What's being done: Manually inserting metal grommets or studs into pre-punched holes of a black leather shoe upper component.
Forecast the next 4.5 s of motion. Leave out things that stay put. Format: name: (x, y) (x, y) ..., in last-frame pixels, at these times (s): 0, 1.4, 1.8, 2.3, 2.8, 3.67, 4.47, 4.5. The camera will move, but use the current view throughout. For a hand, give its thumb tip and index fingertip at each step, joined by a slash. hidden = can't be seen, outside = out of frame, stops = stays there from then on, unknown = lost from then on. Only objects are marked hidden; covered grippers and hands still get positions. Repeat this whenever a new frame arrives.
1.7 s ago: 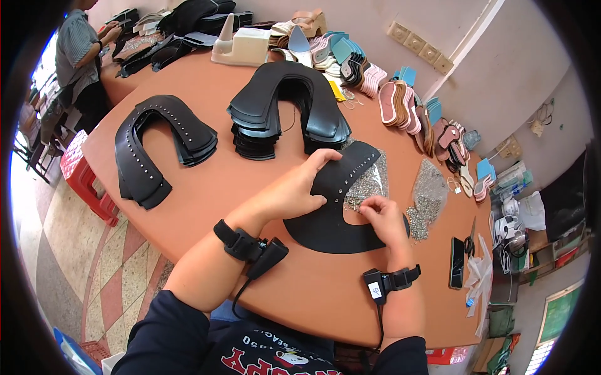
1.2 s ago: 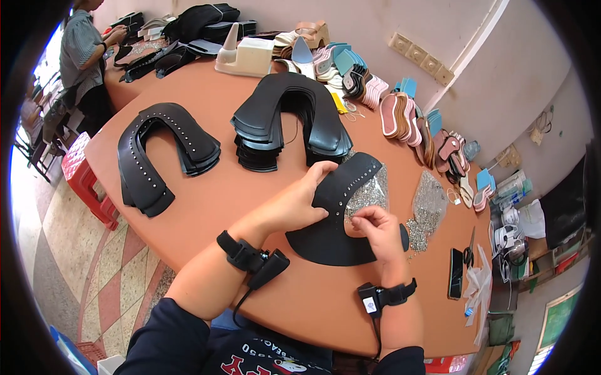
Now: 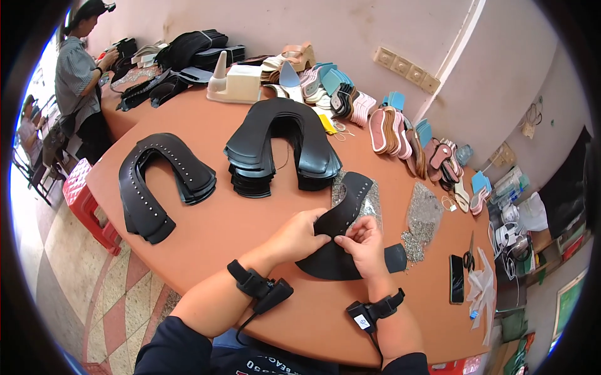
black U-shaped leather shoe upper: (335, 225) (328, 224) (329, 226) (330, 226) (319, 216) (319, 214) (323, 216) (324, 217)
left hand: (330, 240)/(337, 217) (328, 236)/(328, 206) (328, 237)/(329, 203) (331, 236)/(332, 204) (321, 234)/(321, 203) (319, 235)/(322, 204) (326, 236)/(329, 204) (326, 237)/(330, 205)
right hand: (337, 237)/(353, 227) (332, 243)/(338, 245) (331, 243)/(339, 245) (333, 238)/(339, 241) (352, 240)/(352, 237) (346, 241)/(349, 238) (335, 240)/(344, 233) (334, 240)/(345, 233)

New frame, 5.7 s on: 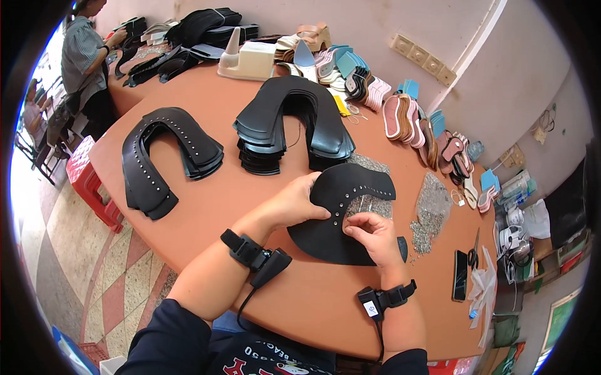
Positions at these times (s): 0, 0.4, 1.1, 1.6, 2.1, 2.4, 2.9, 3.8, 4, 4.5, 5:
black U-shaped leather shoe upper: (330, 196) (332, 196) (343, 207) (343, 209) (343, 204) (346, 203) (320, 175) (345, 192) (340, 195) (343, 195) (352, 204)
left hand: (328, 216)/(334, 184) (331, 216)/(337, 183) (337, 222)/(348, 201) (339, 226)/(352, 208) (337, 219)/(346, 204) (340, 219)/(350, 201) (311, 179)/(317, 163) (334, 211)/(340, 191) (329, 222)/(342, 194) (335, 220)/(347, 194) (337, 226)/(352, 208)
right hand: (347, 229)/(348, 226) (338, 236)/(343, 234) (347, 228)/(356, 221) (348, 229)/(355, 213) (345, 226)/(352, 213) (349, 219)/(353, 212) (339, 214)/(337, 211) (356, 223)/(355, 218) (354, 226)/(354, 220) (341, 233)/(342, 228) (344, 229)/(356, 217)

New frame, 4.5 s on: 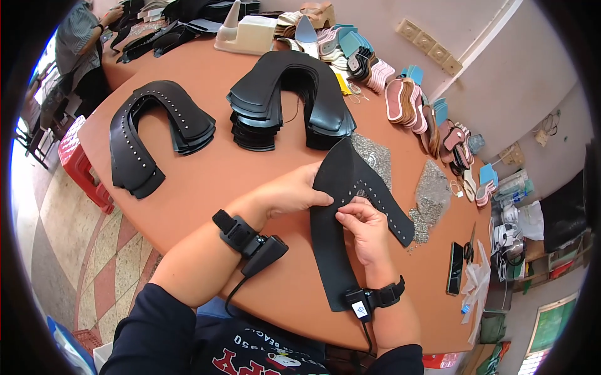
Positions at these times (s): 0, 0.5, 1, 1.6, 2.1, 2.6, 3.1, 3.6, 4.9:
black U-shaped leather shoe upper: (342, 176) (351, 187) (362, 192) (347, 172) (345, 172) (347, 171) (351, 170) (348, 173) (348, 166)
left hand: (333, 203)/(346, 175) (335, 209)/(352, 191) (343, 210)/(365, 180) (339, 201)/(341, 165) (331, 210)/(341, 182) (332, 211)/(347, 183) (336, 212)/(350, 183) (343, 211)/(353, 175) (334, 212)/(347, 184)
right hand: (338, 216)/(340, 211) (341, 213)/(354, 201) (344, 216)/(346, 203) (360, 205)/(355, 197) (361, 212)/(365, 208) (345, 215)/(345, 213) (346, 215)/(357, 206) (344, 217)/(357, 205) (347, 218)/(346, 219)

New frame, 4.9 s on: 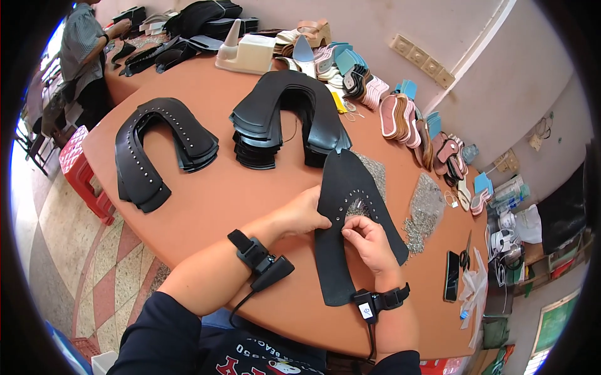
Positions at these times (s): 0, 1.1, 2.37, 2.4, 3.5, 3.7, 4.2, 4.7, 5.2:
right hand: (344, 231)/(343, 232) (367, 216)/(365, 218) (358, 227)/(359, 222) (357, 227)/(358, 223) (351, 236)/(349, 228) (353, 237)/(348, 231) (349, 233)/(350, 228) (345, 233)/(353, 224) (344, 232)/(356, 219)

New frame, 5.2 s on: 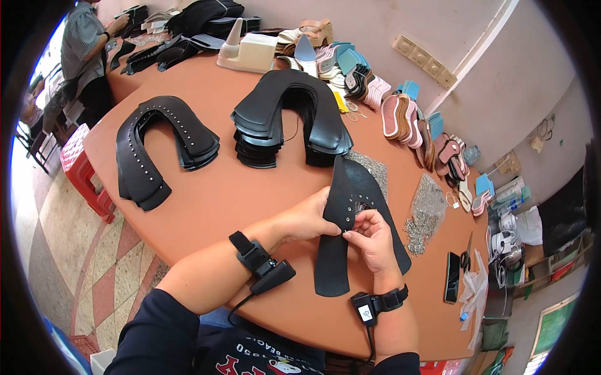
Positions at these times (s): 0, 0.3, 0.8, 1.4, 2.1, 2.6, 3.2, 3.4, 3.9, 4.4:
left hand: (340, 231)/(351, 194) (340, 230)/(351, 194) (340, 228)/(350, 194) (338, 228)/(348, 198) (335, 227)/(339, 201) (334, 223)/(343, 191) (340, 222)/(346, 189) (341, 222)/(347, 190) (338, 224)/(346, 190) (340, 226)/(350, 195)
right hand: (344, 232)/(357, 219) (345, 232)/(357, 218) (344, 233)/(353, 219) (341, 233)/(349, 222) (366, 225)/(367, 222) (356, 227)/(357, 228) (351, 225)/(353, 226) (352, 222)/(360, 217) (347, 224)/(362, 214) (346, 226)/(360, 217)

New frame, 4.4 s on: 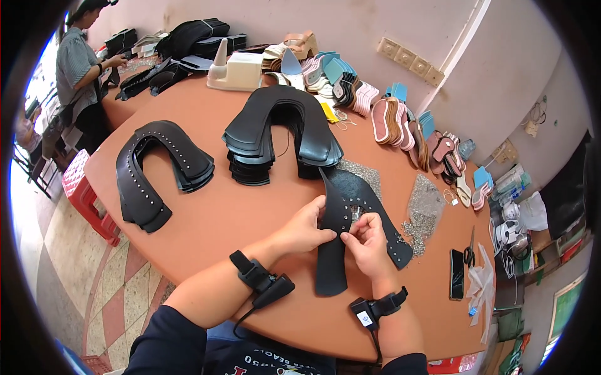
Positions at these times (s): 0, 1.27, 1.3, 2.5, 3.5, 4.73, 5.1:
right hand: (342, 235)/(356, 225) (347, 234)/(348, 234) (346, 234)/(347, 234) (355, 232)/(357, 230) (345, 237)/(345, 232) stops

